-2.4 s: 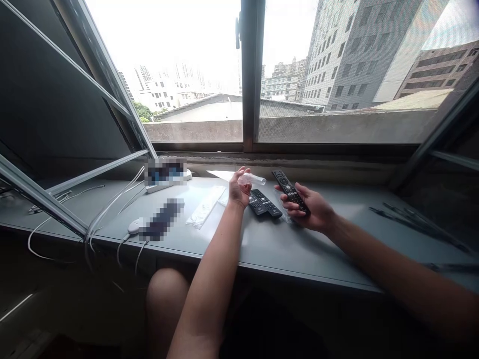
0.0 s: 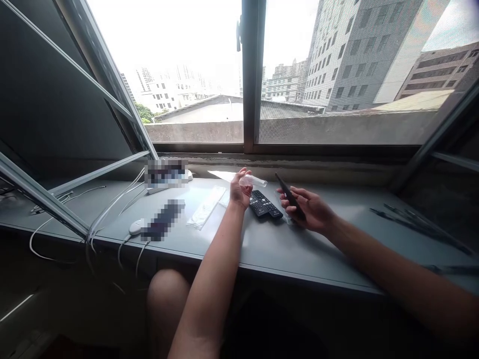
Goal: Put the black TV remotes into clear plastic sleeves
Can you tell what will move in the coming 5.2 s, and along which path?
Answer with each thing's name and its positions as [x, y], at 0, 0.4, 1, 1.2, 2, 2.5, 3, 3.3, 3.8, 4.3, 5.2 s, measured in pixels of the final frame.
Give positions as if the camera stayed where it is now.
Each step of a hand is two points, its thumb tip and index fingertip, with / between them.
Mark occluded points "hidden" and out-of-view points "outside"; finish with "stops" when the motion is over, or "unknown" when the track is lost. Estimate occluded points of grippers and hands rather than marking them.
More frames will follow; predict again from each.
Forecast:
black TV remote: [290, 196] [292, 193] [290, 194] [290, 194] [291, 192] [289, 194] [292, 191] [287, 191] [291, 196] [285, 190] [280, 197]
right hand: [291, 189]/[282, 187] [292, 188]/[280, 186] [294, 186]/[284, 186] [295, 186]/[284, 187] [293, 187]/[284, 185] [290, 189]/[279, 188] [293, 187]/[283, 184] [289, 193]/[286, 186] [284, 200]/[285, 193] [285, 192]/[281, 192] [283, 199]/[278, 192]

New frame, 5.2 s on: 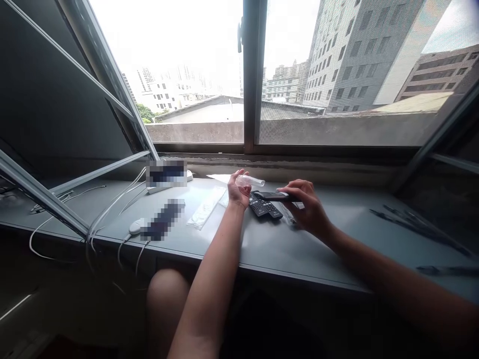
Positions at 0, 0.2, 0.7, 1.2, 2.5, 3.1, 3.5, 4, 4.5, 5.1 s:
black TV remote: [280, 197] [284, 187] [281, 211] [283, 189] [278, 195] [275, 198] [277, 196] [276, 193] [279, 190] [283, 187]
clear plastic sleeve: [239, 181] [239, 181] [239, 181] [238, 181] [235, 183] [238, 175] [247, 170] [252, 164] [261, 161] [272, 160]
left hand: [239, 171]/[243, 170] [239, 172]/[244, 171] [239, 172]/[243, 170] [238, 171]/[243, 170] [234, 173]/[235, 172] [248, 168]/[251, 168] [263, 176]/[261, 171] [273, 180]/[272, 174] [274, 178]/[287, 179] [273, 179]/[271, 182]
right hand: [283, 200]/[278, 192] [283, 201]/[280, 195] [288, 198]/[280, 195] [286, 193]/[285, 204] [284, 195]/[279, 196] [279, 199]/[276, 201] [279, 197]/[276, 196] [278, 196]/[274, 191] [278, 197]/[275, 190] [281, 194]/[279, 188]

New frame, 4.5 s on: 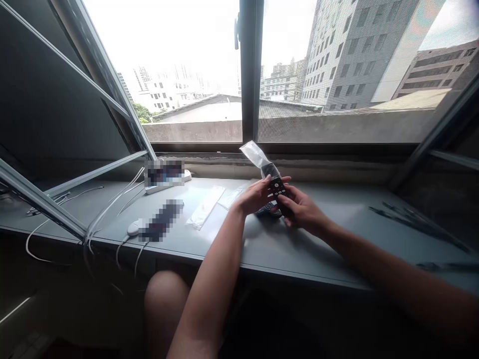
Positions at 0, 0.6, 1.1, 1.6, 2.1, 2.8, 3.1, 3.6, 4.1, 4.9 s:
black TV remote: [278, 188] [282, 186] [284, 184] [271, 190] [271, 194] [272, 194] [268, 194] [264, 199] [265, 196] [268, 193]
clear plastic sleeve: [259, 160] [271, 159] [272, 160] [260, 172] [260, 170] [262, 171] [256, 175] [254, 181] [256, 182] [262, 183]
left hand: [273, 177]/[286, 177] [272, 178]/[270, 180] [279, 190]/[276, 192] [261, 170]/[268, 172] [262, 171]/[271, 175] [274, 183]/[278, 180] [262, 173]/[268, 175] [260, 172]/[258, 172] [261, 172]/[263, 174] [269, 173]/[268, 174]
right hand: [277, 196]/[274, 189] [279, 193]/[278, 187] [283, 190]/[282, 182] [273, 204]/[270, 193] [272, 213]/[268, 190] [274, 209]/[269, 191] [272, 211]/[268, 193] [268, 218]/[264, 195] [269, 214]/[267, 204] [266, 214]/[269, 205]

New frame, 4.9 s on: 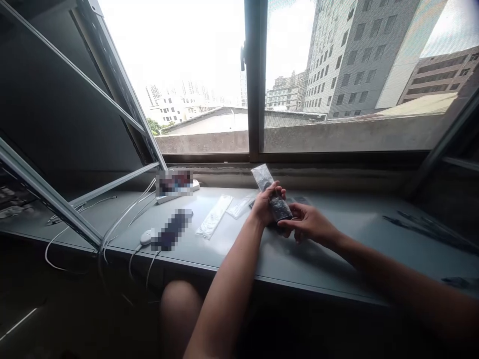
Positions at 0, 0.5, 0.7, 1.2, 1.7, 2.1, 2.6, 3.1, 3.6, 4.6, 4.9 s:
black TV remote: [277, 202] [276, 203] [269, 208] [274, 207] [278, 202] [273, 200] [275, 195] [274, 194] [272, 193] [283, 196] [270, 192]
clear plastic sleeve: [271, 192] [271, 195] [265, 203] [271, 201] [276, 200] [273, 199] [275, 196] [275, 196] [276, 196] [284, 199] [273, 194]
left hand: [277, 183]/[276, 183] [274, 182]/[277, 183] [259, 182]/[260, 182] [272, 179]/[271, 181] [281, 182]/[282, 182] [271, 180]/[269, 181] [276, 181]/[276, 178] [272, 182]/[276, 177] [271, 182]/[275, 176] [281, 185]/[283, 184] [264, 180]/[267, 177]
right hand: [277, 223]/[279, 215] [279, 220]/[277, 216] [276, 227]/[276, 226] [274, 231]/[279, 230] [277, 223]/[285, 232] [280, 215]/[290, 235] [278, 216]/[286, 237] [281, 218]/[283, 232] [282, 213]/[282, 227] [285, 210]/[281, 223] [284, 213]/[280, 206]

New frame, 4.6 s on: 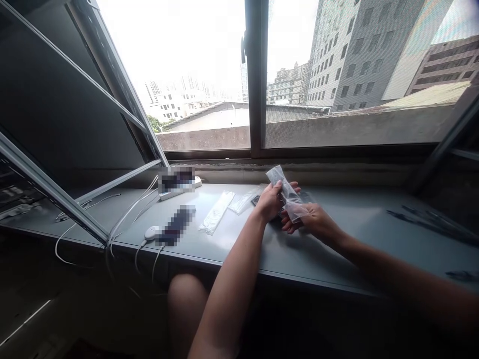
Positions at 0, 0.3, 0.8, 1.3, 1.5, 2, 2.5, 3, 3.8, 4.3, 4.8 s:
black TV remote: [285, 190] [273, 188] [285, 187] [281, 189] [285, 191] [290, 193] [287, 192] [282, 189] [301, 210] [290, 209] [289, 209]
clear plastic sleeve: [287, 193] [276, 190] [286, 192] [282, 192] [285, 192] [290, 193] [287, 192] [280, 186] [301, 210] [290, 209] [289, 210]
left hand: [283, 180]/[286, 178] [266, 175]/[269, 172] [290, 182]/[289, 176] [281, 181]/[289, 178] [286, 185]/[297, 184] [292, 188]/[301, 192] [289, 187]/[295, 187] [287, 186]/[283, 182] [287, 203]/[283, 202] [278, 207]/[282, 198] [276, 204]/[283, 203]
right hand: [287, 205]/[283, 218] [286, 208]/[282, 200] [285, 206]/[281, 213] [285, 214]/[279, 216] [286, 213]/[288, 219] [299, 206]/[295, 213] [304, 196]/[296, 193] [290, 211]/[279, 202] [301, 204]/[292, 199] [295, 220]/[289, 216] [289, 230]/[289, 223]

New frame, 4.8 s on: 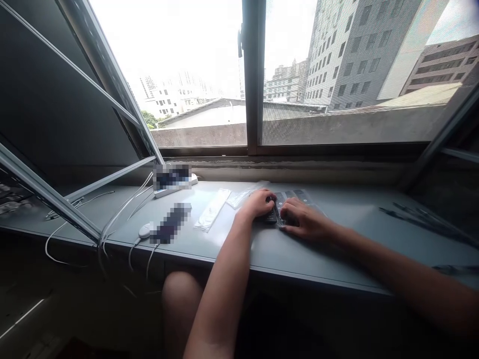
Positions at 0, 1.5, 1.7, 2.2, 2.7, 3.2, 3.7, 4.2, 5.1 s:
clear plastic sleeve: [239, 197] [286, 178] [289, 187] [288, 189] [284, 191] [256, 174] [277, 188] [274, 188] [259, 185]
left hand: [271, 202]/[278, 201] [268, 187]/[274, 169] [271, 191]/[282, 186] [281, 190]/[282, 191] [281, 191]/[280, 191] [265, 171]/[274, 172] [278, 179]/[274, 173] [282, 185]/[284, 180] [275, 180]/[275, 182]
right hand: [283, 227]/[284, 220] [293, 195]/[301, 175] [297, 192]/[300, 174] [294, 194]/[295, 181] [295, 195]/[290, 190] [299, 188]/[301, 175] [289, 196]/[289, 194] [286, 203]/[282, 194] [289, 201]/[282, 186]

